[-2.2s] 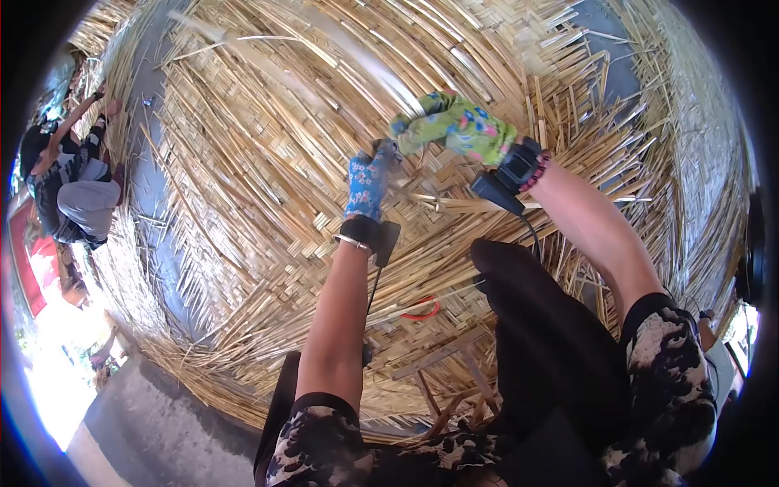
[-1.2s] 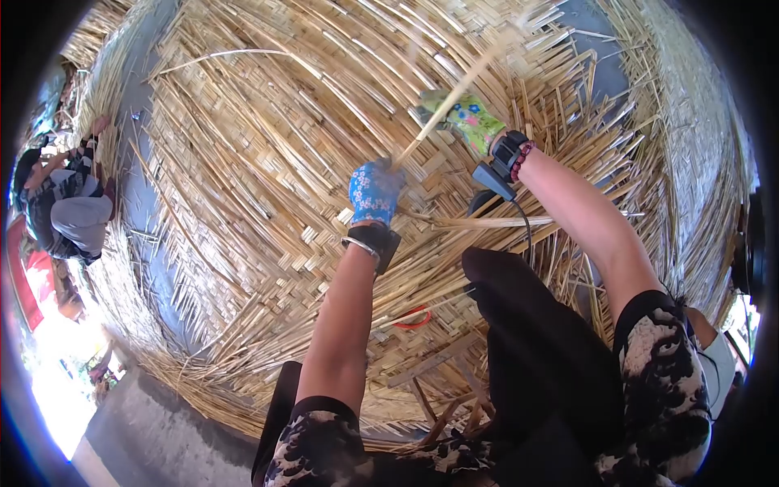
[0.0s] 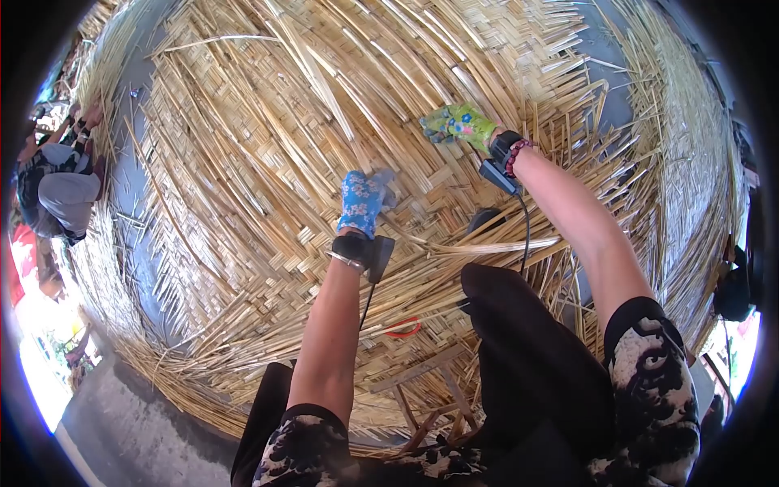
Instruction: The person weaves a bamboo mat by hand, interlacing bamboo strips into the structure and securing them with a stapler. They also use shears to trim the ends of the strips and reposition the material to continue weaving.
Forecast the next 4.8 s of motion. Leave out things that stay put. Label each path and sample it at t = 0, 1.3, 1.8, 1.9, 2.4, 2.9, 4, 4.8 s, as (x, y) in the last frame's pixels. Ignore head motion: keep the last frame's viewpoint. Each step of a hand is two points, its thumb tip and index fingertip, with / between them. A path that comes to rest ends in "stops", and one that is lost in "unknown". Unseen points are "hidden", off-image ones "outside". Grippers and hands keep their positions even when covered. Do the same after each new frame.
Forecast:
wide tan bamboo strip: (416, 75) (426, 90) (402, 100) (395, 102) (377, 112) (376, 108) (396, 98) (405, 98)
long pale bamboo strip: (319, 83) (319, 90) (311, 94) (313, 92) (306, 97) (306, 102) (328, 90) (318, 93)
left hand: (386, 173)/(390, 182) (386, 173)/(391, 179) (383, 171)/(387, 182) (383, 172)/(387, 178) (376, 164)/(378, 168) (379, 165)/(384, 170) (390, 166)/(389, 171) (382, 187)/(381, 168)
right hand: (434, 124)/(425, 120) (453, 125)/(441, 123) (440, 118)/(424, 117) (435, 120)/(419, 119) (421, 130)/(404, 127) (420, 133)/(404, 128) (428, 125)/(416, 125) (431, 128)/(419, 127)

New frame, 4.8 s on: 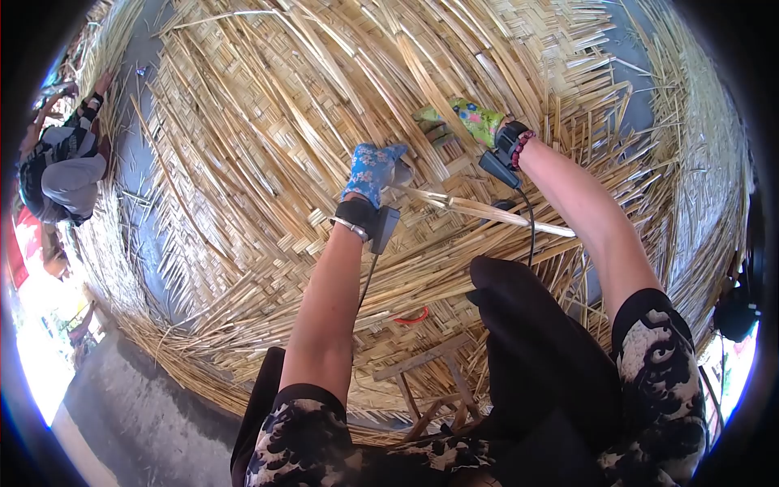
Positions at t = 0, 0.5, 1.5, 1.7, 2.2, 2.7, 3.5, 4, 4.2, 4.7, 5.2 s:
wide tan bamboo strip: (426, 83) (425, 80) (434, 71) (428, 74) (421, 74) (425, 73) (429, 78) (405, 89) (409, 85) (427, 86) (435, 77)
long pale bamboo strip: (335, 73) (338, 72) (335, 74) (332, 75) (328, 76) (344, 68) (323, 80) (293, 86) (285, 89) (337, 85) (363, 70)
left hand: (398, 172)/(398, 153) (402, 153)/(408, 151) (402, 149)/(399, 150) (400, 154)/(398, 152) (400, 147)/(398, 148) (400, 147)/(396, 150) (383, 152)/(383, 150) (383, 145)/(385, 145) (382, 145)/(384, 145) (399, 147)/(400, 149) (398, 152)/(397, 151)
right hand: (452, 116)/(440, 113) (455, 114)/(445, 106) (438, 110)/(432, 115) (436, 108)/(427, 115) (427, 114)/(420, 115) (435, 103)/(426, 101) (453, 99)/(436, 107) (449, 126)/(435, 123) (447, 131)/(430, 124) (454, 121)/(439, 118) (455, 115)/(440, 114)

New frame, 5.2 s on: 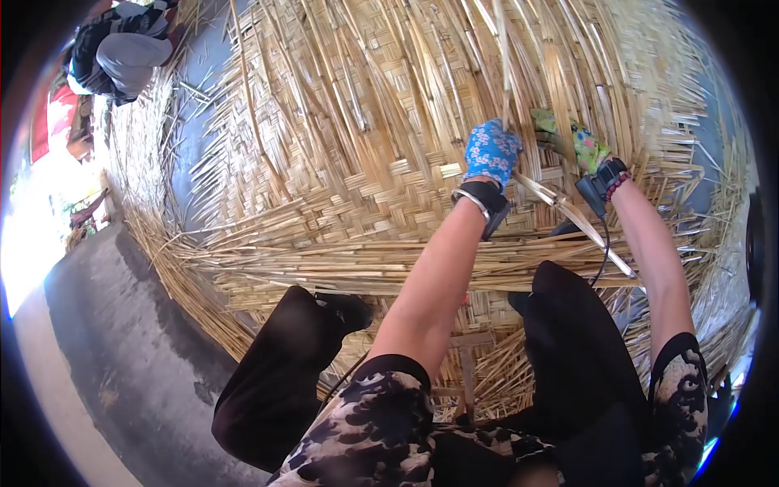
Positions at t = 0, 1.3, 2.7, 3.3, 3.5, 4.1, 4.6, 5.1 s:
wide tan bamboo strip: (556, 88) (550, 93) (549, 89) (601, 125) (626, 167) (631, 157) (629, 165) (617, 164)
long pale bamboo strip: (504, 51) (460, 44) (439, 40) (554, 80) (550, 76) (537, 45) (602, 148) (584, 147)
left hand: (508, 138)/(506, 137) (496, 149)/(487, 137) (504, 128)/(500, 131) (534, 154)/(531, 144) (525, 150)/(523, 142) (524, 144)/(518, 145) (500, 117)/(495, 102) (462, 212)/(458, 180)
right hand: (561, 128)/(547, 122) (568, 132)/(556, 125) (561, 117)/(550, 112) (535, 179)/(524, 168) (544, 177)/(537, 170) (561, 167)/(563, 152) (568, 171)/(566, 162) (556, 168)/(548, 160)

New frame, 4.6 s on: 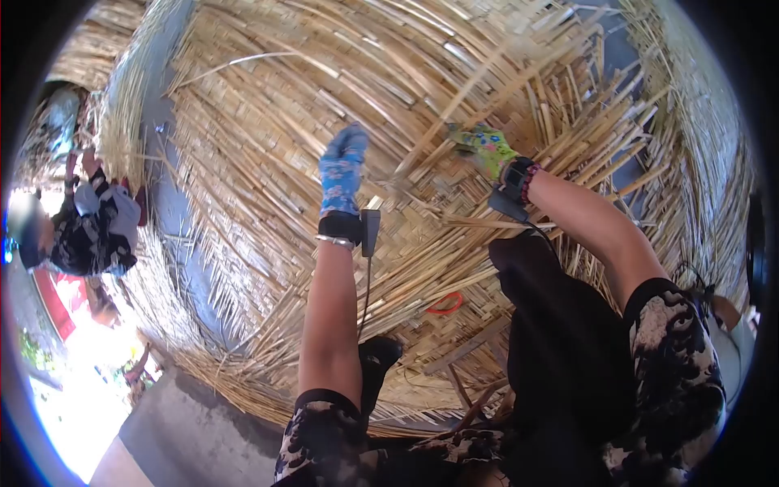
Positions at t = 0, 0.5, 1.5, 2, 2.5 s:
wide tan bamboo strip: (511, 88) (492, 98) (501, 90) (516, 81) (506, 84)
long pale bamboo strip: (459, 100) (443, 112) (443, 112) (466, 93) (468, 97)
left hand: (365, 146)/(359, 135) (401, 231)/(382, 209) (384, 219)/(371, 199) (415, 149)/(416, 139) (419, 147)/(406, 157)
right hand: (460, 138)/(456, 132) (443, 146)/(438, 143) (445, 151)/(442, 146) (449, 148)/(443, 141) (463, 131)/(459, 125)

